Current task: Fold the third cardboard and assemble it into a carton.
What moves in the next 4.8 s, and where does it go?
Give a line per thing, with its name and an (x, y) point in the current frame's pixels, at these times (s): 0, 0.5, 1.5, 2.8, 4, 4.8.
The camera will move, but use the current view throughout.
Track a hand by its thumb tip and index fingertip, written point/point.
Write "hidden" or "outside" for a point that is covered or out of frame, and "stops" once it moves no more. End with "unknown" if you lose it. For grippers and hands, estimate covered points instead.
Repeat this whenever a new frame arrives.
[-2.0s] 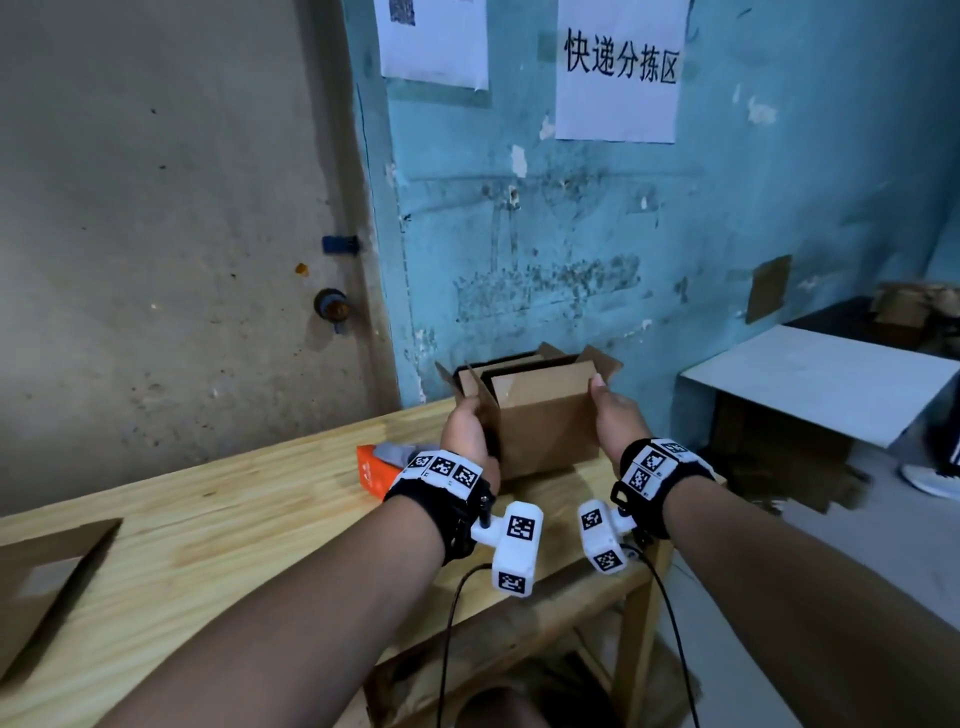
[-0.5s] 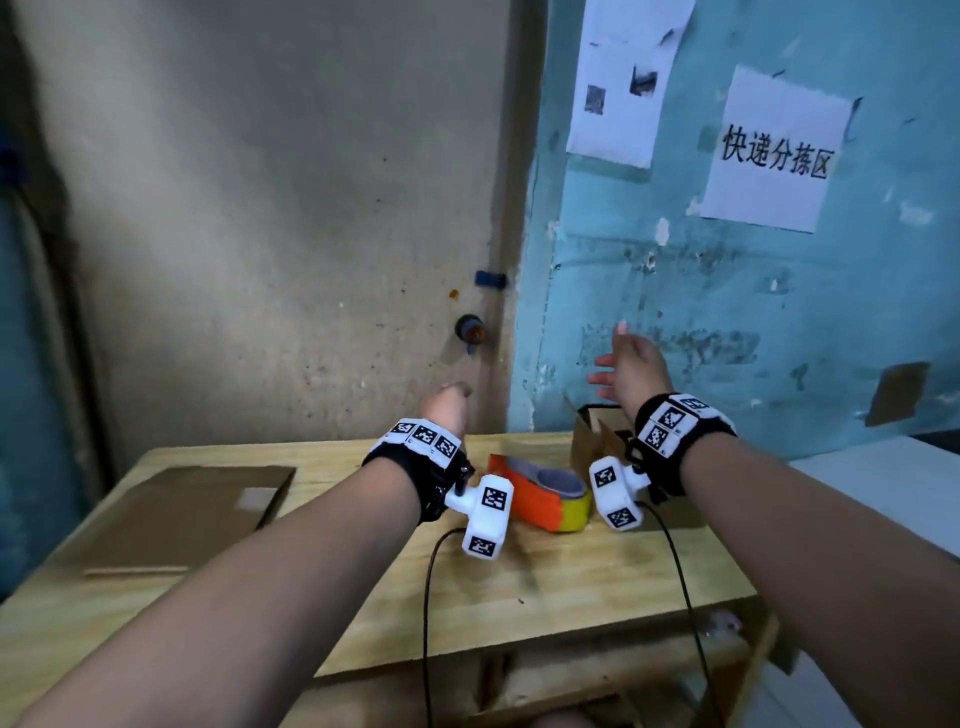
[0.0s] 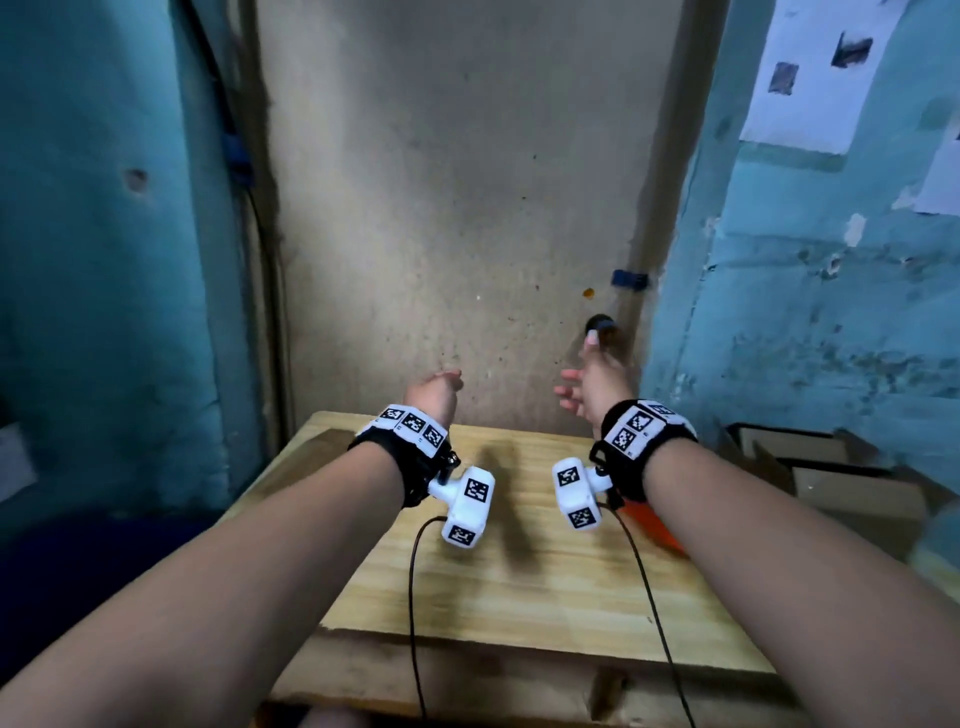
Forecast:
brown folding cardboard box: (307, 462) (307, 462) (413, 470) (517, 449) (518, 425) (513, 422)
left hand: (459, 383)/(460, 376) (344, 414)/(352, 406) (369, 436)/(363, 448) (490, 478)/(492, 440) (475, 440)/(475, 433) (476, 441)/(470, 430)
right hand: (587, 333)/(571, 357) (490, 394)/(477, 419) (473, 445)/(470, 449) (554, 451)/(551, 443) (555, 454)/(586, 422) (556, 472)/(581, 427)

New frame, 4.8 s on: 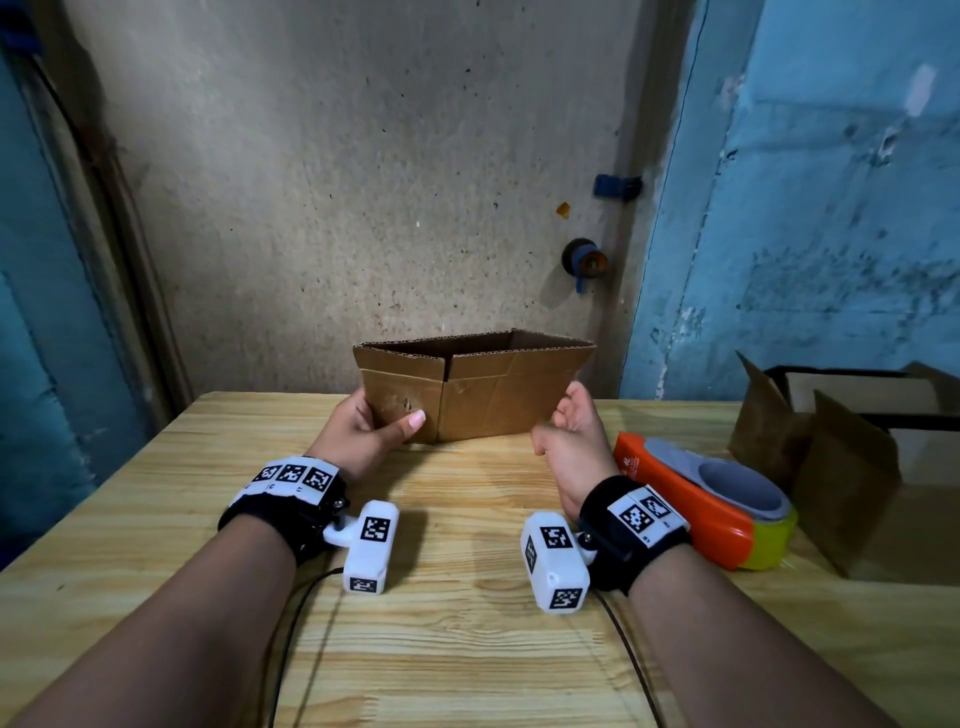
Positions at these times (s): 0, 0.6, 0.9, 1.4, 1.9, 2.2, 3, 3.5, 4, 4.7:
brown folding cardboard box: (473, 387) (455, 385) (452, 381) (467, 401) (480, 390) stops
left hand: (418, 419)/(410, 403) (437, 444)/(409, 379) (425, 436)/(412, 388) (413, 436)/(424, 408) (401, 375)/(424, 374) (396, 374)/(424, 371) (397, 373)/(423, 370) (398, 373)/(424, 370) (407, 373)/(423, 370) (410, 385)/(417, 363)
right hand: (535, 452)/(565, 387) (521, 464)/(519, 386) (520, 450)/(530, 385) (545, 387)/(537, 371) (551, 379)/(536, 394) (558, 361)/(528, 381) (519, 383)/(503, 385) (517, 387)/(507, 373) (528, 392)/(512, 380) (525, 389)/(512, 378)

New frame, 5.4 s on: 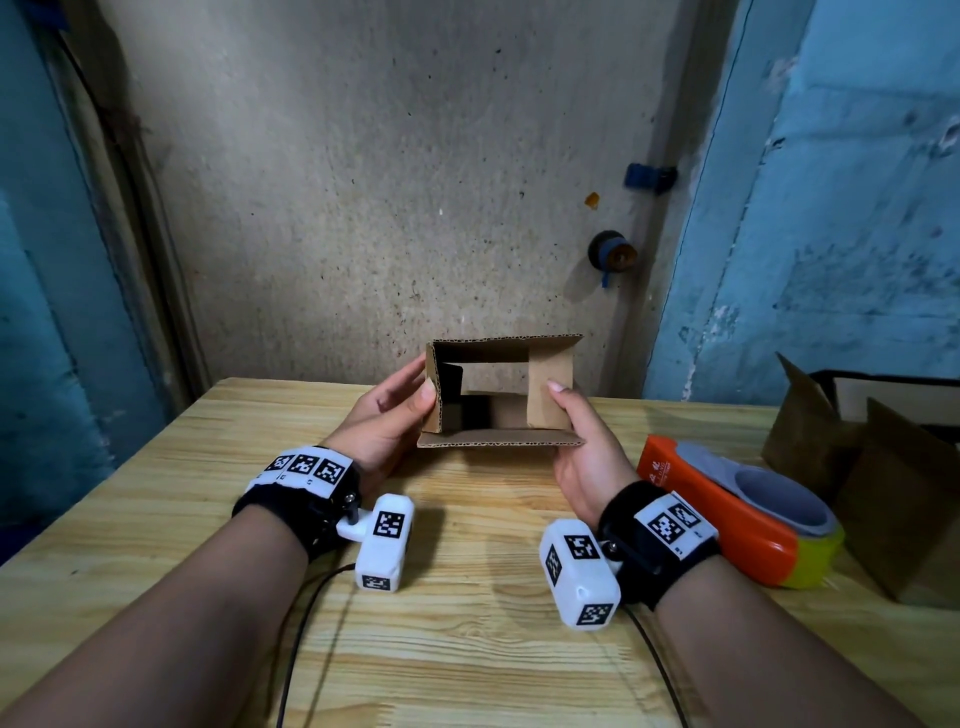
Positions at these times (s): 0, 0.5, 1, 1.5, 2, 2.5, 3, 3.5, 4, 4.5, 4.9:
left hand: (436, 399)/(437, 363) (443, 402)/(434, 356) (438, 404)/(438, 355) (435, 377)/(438, 359) (438, 381)/(442, 361) (444, 387)/(440, 363) (418, 361)/(440, 369) (408, 350)/(440, 367) (417, 356)/(440, 365) (406, 343)/(437, 359) (423, 350)/(445, 366)
right hand: (551, 384)/(529, 379) (574, 353)/(546, 361) (549, 366)/(536, 368) (565, 388)/(545, 380) (556, 387)/(540, 378) (545, 389)/(543, 370) (549, 391)/(540, 374) (544, 392)/(536, 369) stops

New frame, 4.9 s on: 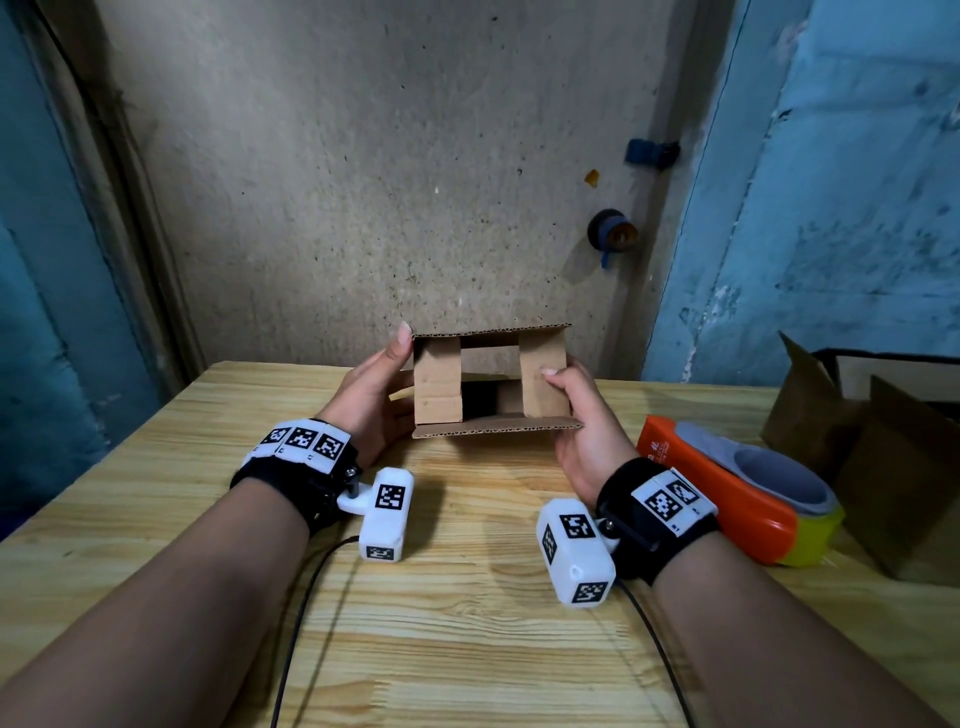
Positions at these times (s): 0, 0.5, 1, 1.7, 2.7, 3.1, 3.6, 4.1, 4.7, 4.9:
left hand: (417, 329)/(441, 347) (423, 340)/(441, 351) (425, 344)/(437, 353) (416, 345)/(439, 353) (431, 349)/(445, 347) (432, 348)/(437, 349) (430, 352)/(440, 346) (436, 352)/(445, 345) (436, 347)/(430, 346) (441, 337)/(446, 343)
right hand: (542, 368)/(534, 347) (545, 366)/(532, 351) (550, 371)/(535, 359) (541, 367)/(533, 351) (542, 440)/(551, 350) (531, 416)/(528, 356) (511, 387)/(531, 349) (547, 359)/(538, 354) (545, 348)/(537, 344) (538, 350)/(526, 359)

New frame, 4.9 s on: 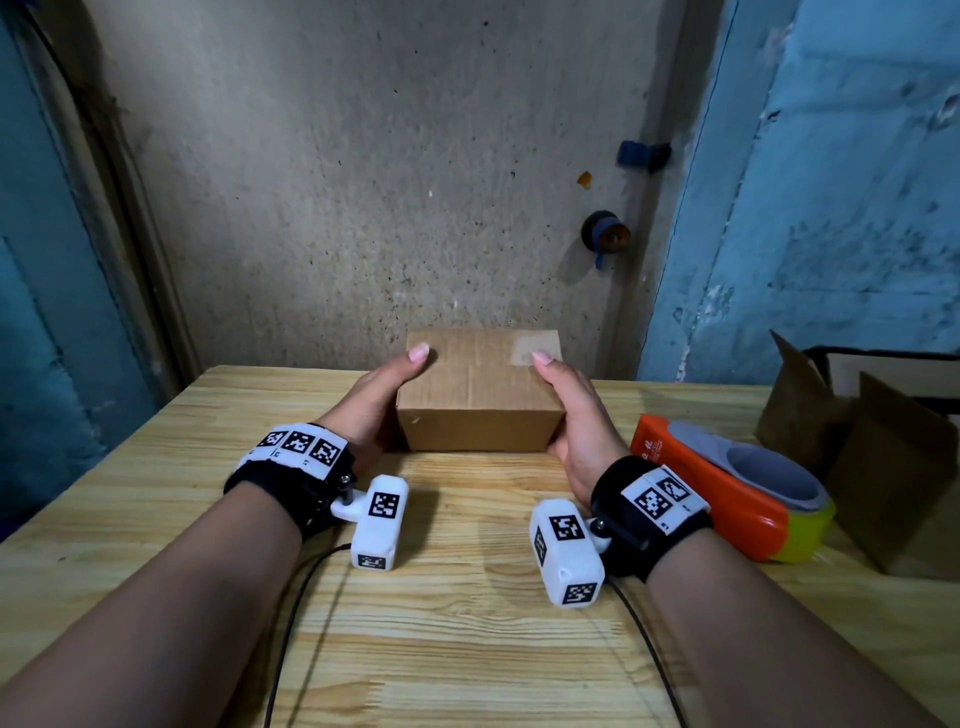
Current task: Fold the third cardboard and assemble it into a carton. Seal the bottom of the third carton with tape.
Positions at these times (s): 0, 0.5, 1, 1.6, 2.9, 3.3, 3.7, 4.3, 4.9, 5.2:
brown folding cardboard box: (480, 390) (476, 415) (480, 411) (460, 399) stops
orange tape dispenser: (735, 489) (735, 489) (735, 489) (735, 489) (641, 450) (589, 431) (559, 447) (562, 430) (593, 401) (610, 437)
strip of clear tape: hidden hidden hidden hidden hidden hidden hidden hidden (486, 318) (453, 329)
left hand: (434, 338)/(440, 344) (432, 350)/(451, 401) (440, 354)/(405, 376) (546, 388)/(564, 391) (593, 384)/(613, 407) (522, 398)/(541, 404) (485, 403)/(500, 421) (474, 353)/(476, 383) (450, 269)/(448, 293) (383, 255)/(379, 272)
right hand: (531, 351)/(520, 360) (529, 364)/(503, 391) (524, 352)/(536, 340) (614, 368)/(598, 368) (686, 410)/(706, 462) (628, 418)/(667, 470) (579, 442)/(642, 477) (557, 428)/(669, 465) (601, 382)/(739, 439) (615, 427)/(738, 475)

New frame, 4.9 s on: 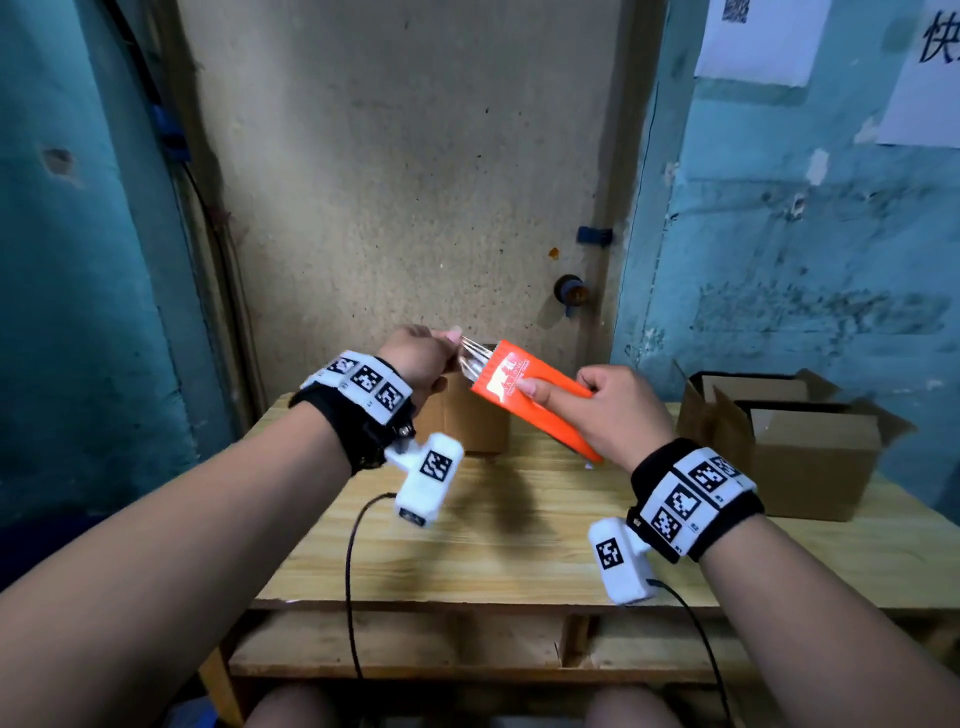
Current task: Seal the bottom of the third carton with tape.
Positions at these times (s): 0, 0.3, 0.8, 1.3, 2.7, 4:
orange tape dispenser: (535, 401) (546, 421) (556, 445) (570, 444) (607, 466) (607, 466)
strip of clear tape: (475, 357) (459, 363) (438, 376) (461, 358) (500, 407) (488, 356)
left hand: (457, 331)/(456, 344) (420, 323)/(418, 333) (383, 324)/(383, 336) (400, 301)/(401, 308) (492, 349)/(484, 349) (454, 368)/(433, 327)
right hand: (521, 384)/(593, 412) (529, 403)/(597, 431) (543, 429)/(605, 457) (557, 429)/(617, 464) (520, 321)/(511, 364) (528, 345)/(538, 353)

